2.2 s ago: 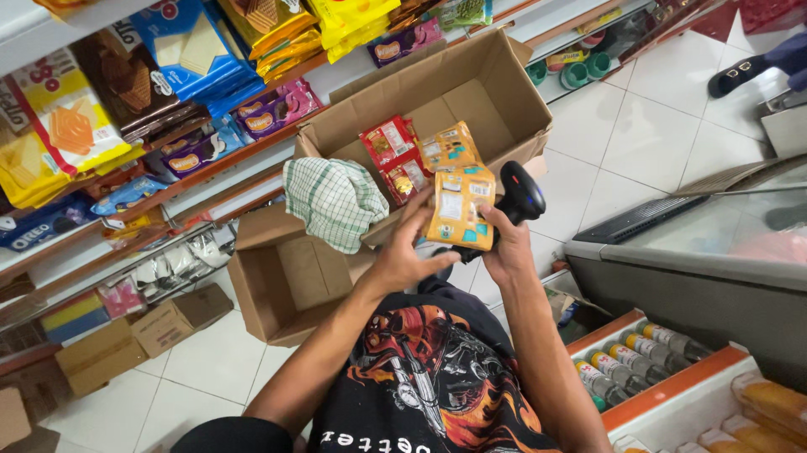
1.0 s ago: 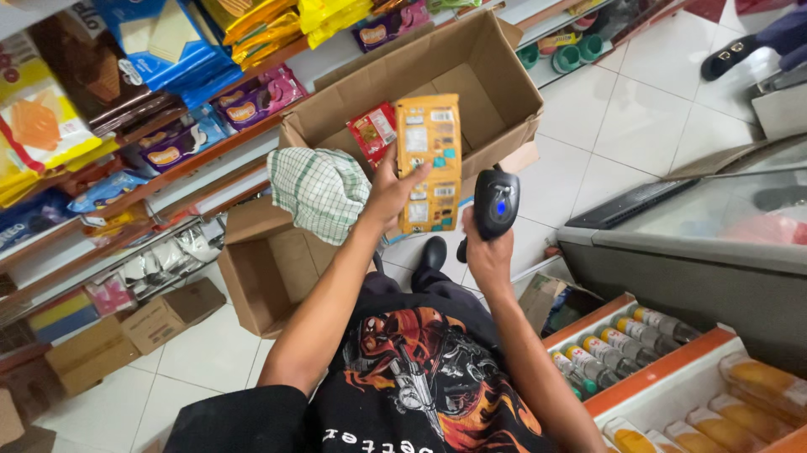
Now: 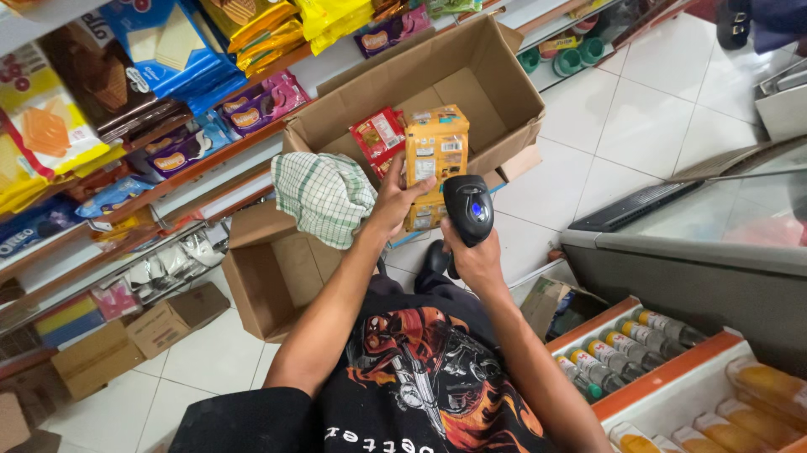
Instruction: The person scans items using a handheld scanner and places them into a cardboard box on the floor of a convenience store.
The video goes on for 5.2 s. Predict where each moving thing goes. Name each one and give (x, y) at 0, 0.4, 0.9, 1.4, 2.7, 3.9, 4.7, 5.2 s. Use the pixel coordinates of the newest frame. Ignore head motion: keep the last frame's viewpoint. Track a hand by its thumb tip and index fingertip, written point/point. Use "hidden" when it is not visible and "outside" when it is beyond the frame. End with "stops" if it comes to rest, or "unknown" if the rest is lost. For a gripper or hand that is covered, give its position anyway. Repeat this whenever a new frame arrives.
black handheld barcode scanner: (468, 210) (463, 211) (490, 216) (503, 203) (493, 204) (468, 209) (516, 194) (513, 195)
strip of orange coffee sachets: (436, 161) (432, 167) (442, 164) (457, 201) (436, 190) (438, 178) (466, 210) (459, 209)
left hand: (432, 180)/(421, 150) (426, 181)/(417, 154) (434, 196)/(430, 165) (427, 228)/(433, 214) (436, 195)/(422, 164) (437, 183)/(422, 161) (442, 237)/(440, 219) (403, 197)/(406, 177)
right hand: (444, 223)/(447, 232) (437, 225)/(441, 231) (471, 218)/(466, 221) (496, 201)/(472, 195) (464, 210)/(467, 206) (442, 223)/(445, 230) (519, 197)/(486, 195) (479, 219)/(483, 200)

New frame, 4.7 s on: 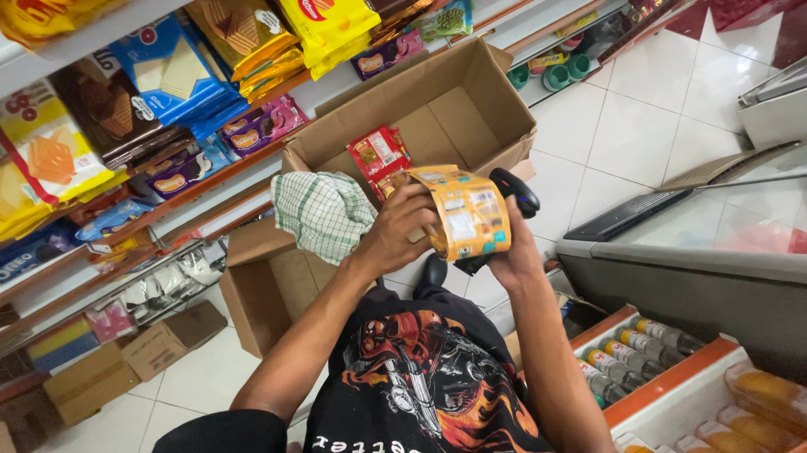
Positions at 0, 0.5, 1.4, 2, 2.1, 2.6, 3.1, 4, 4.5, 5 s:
black handheld barcode scanner: (512, 198) (509, 198) (488, 220) (467, 219) (471, 205) (487, 204) (511, 194) (514, 164) (522, 193) (507, 226)
strip of orange coffee sachets: (463, 213) (456, 211) (425, 168) (429, 158) (430, 157) (424, 178) (443, 168) (445, 168) (455, 176) (455, 180)
left hand: (438, 240)/(436, 222) (399, 199)/(403, 179) (426, 189)/(416, 158) (430, 200)/(415, 156) (430, 203)/(417, 158) (423, 210)/(409, 172) (433, 219)/(422, 174) (437, 219)/(425, 173) (424, 211)/(423, 176) (413, 202)/(439, 189)
right hand: (515, 201)/(482, 198) (475, 222)/(480, 203) (463, 230)/(463, 233) (444, 234)/(448, 237) (445, 222)/(446, 224) (462, 219)/(464, 225) (481, 206)/(487, 193) (480, 177)/(492, 156) (483, 199)/(496, 187) (473, 235)/(480, 234)

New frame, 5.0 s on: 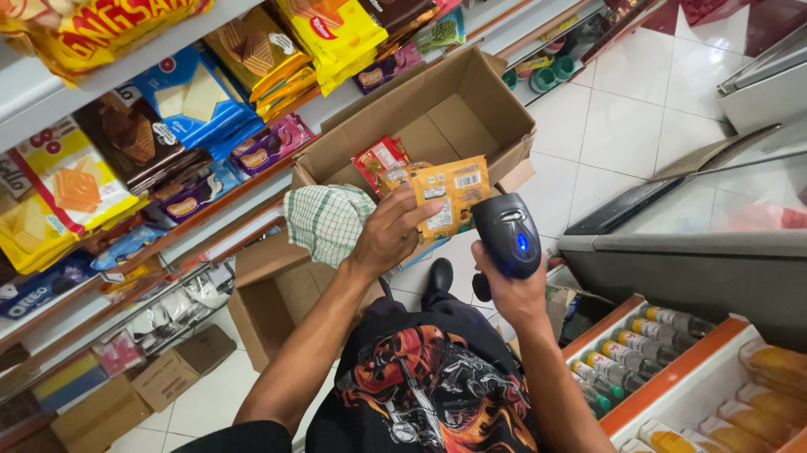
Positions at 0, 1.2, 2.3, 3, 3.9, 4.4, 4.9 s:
black handheld barcode scanner: (506, 237) (636, 271) outside outside outside outside (600, 146)
strip of orange coffee sachets: (450, 196) (586, 257) outside outside outside outside hidden
left hand: (413, 221)/(434, 205) (550, 267)/(582, 275) outside outside outside outside/(788, 266) (524, 115)/(521, 129)
right hand: (474, 249)/(480, 247) (626, 271)/(602, 247) outside outside outside (796, 286)/(799, 285) (574, 150)/(575, 139)

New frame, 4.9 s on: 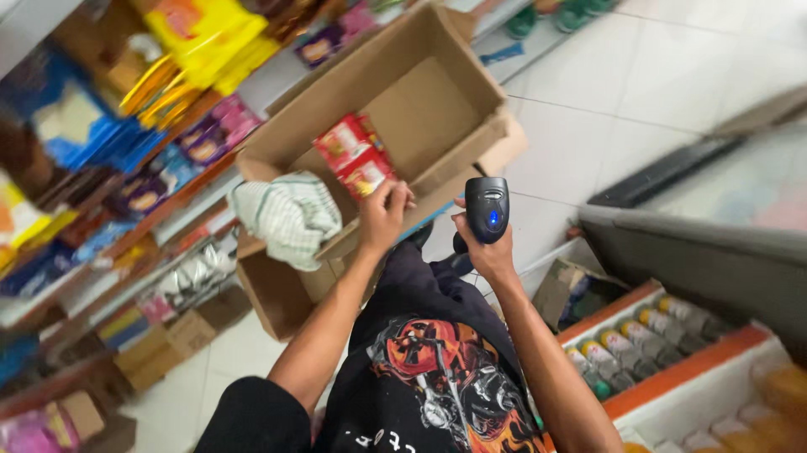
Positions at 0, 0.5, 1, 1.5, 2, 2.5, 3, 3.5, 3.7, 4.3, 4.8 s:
black handheld barcode scanner: (487, 210) (444, 196) (447, 189) (454, 182) (511, 184) (512, 202) (496, 185) (484, 183) (497, 182) (466, 176) (456, 174)
strip of red sachets: (356, 156) (373, 174) (386, 167) (388, 147) (419, 154) (438, 160) (433, 180) (401, 197) (399, 184) (404, 183) (393, 182)
left hand: (404, 186)/(409, 196) (374, 171)/(334, 170) (382, 172)/(361, 174) (406, 170)/(389, 156) (417, 171)/(414, 148) (417, 98)/(415, 86) (410, 164)/(415, 163) (389, 188)/(400, 181) (383, 188)/(393, 174) (400, 208)/(399, 179) (386, 183)/(395, 172)
right hand: (459, 220)/(461, 204) (421, 211)/(430, 212) (424, 203)/(433, 203) (428, 195)/(432, 187) (502, 178)/(491, 171) (502, 211)/(491, 201) (473, 196)/(478, 174) (476, 187)/(454, 181) (495, 189)/(481, 178) (432, 202)/(442, 177) (427, 193)/(434, 176)

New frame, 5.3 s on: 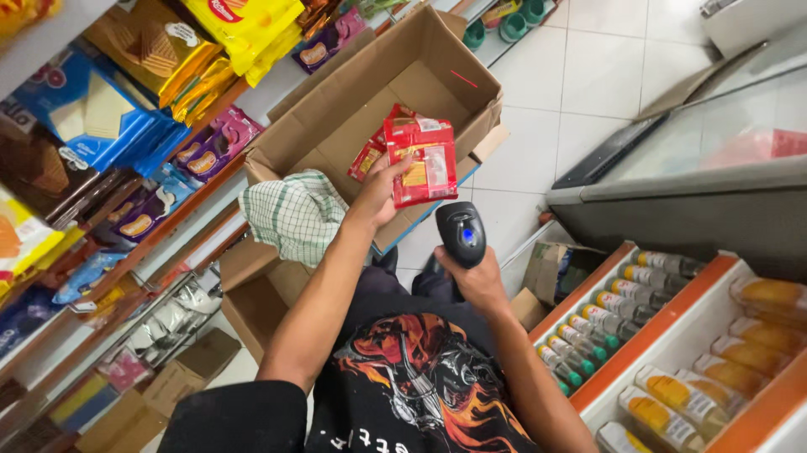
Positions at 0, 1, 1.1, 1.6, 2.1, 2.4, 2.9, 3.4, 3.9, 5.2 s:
black handheld barcode scanner: (460, 234) (476, 184) (470, 184) (469, 210) (453, 233) (445, 233) (492, 188) (507, 177) (489, 195) (479, 189)
strip of red sachets: (419, 159) (418, 198) (415, 203) (406, 197) (414, 177) (414, 180) (424, 200) (432, 196) (430, 183) (409, 167)
left hand: (408, 154)/(417, 141) (411, 212)/(418, 203) (404, 202)/(412, 194) (403, 197)/(408, 187) (410, 179)/(417, 171) (411, 184)/(418, 176) (424, 228)/(430, 218) (425, 190)/(425, 166) (428, 199)/(433, 182) (399, 183)/(404, 161)
right hand: (438, 253)/(443, 259) (444, 200)/(451, 186) (440, 205)/(444, 186) (449, 220)/(458, 213) (428, 248)/(433, 259) (423, 249)/(429, 256) (461, 198)/(470, 195) (468, 196)/(481, 184) (490, 191)/(469, 189) (441, 209)/(451, 193)

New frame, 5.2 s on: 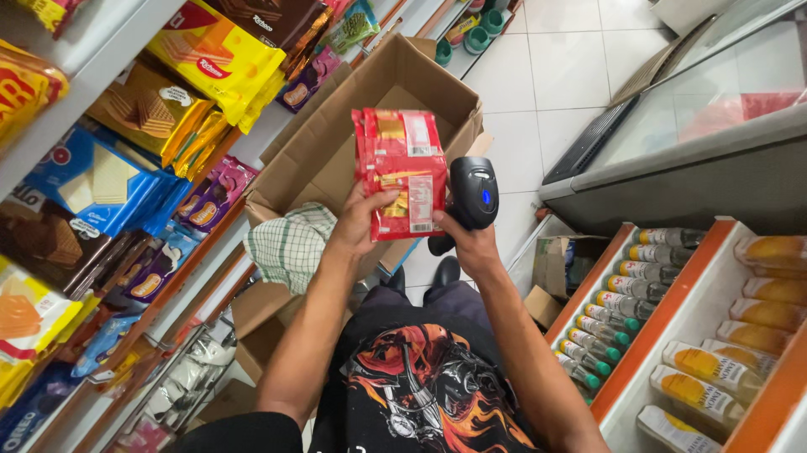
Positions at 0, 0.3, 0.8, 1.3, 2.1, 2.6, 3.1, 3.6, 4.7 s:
black handheld barcode scanner: (472, 194) (461, 200) (457, 236) (436, 255) (494, 186) (485, 177) (456, 188) (460, 223) (483, 211)
strip of red sachets: (401, 176) (401, 181) (396, 185) (395, 182) (417, 190) (425, 193) (408, 179) (414, 167) (424, 171)
left hand: (392, 193)/(396, 170) (393, 192)/(401, 179) (388, 190)/(394, 178) (387, 187)/(391, 174) (411, 210)/(420, 199) (404, 187)/(415, 178) (422, 185)/(423, 170) (415, 164)/(415, 153) (424, 169)/(419, 148)
right hand: (435, 215)/(445, 199) (430, 223)/(440, 207) (433, 253)/(438, 259) (416, 275)/(423, 281) (467, 195)/(471, 181) (451, 203)/(463, 186) (434, 207)/(447, 192) (436, 241)/(446, 245) (459, 217)/(458, 212)

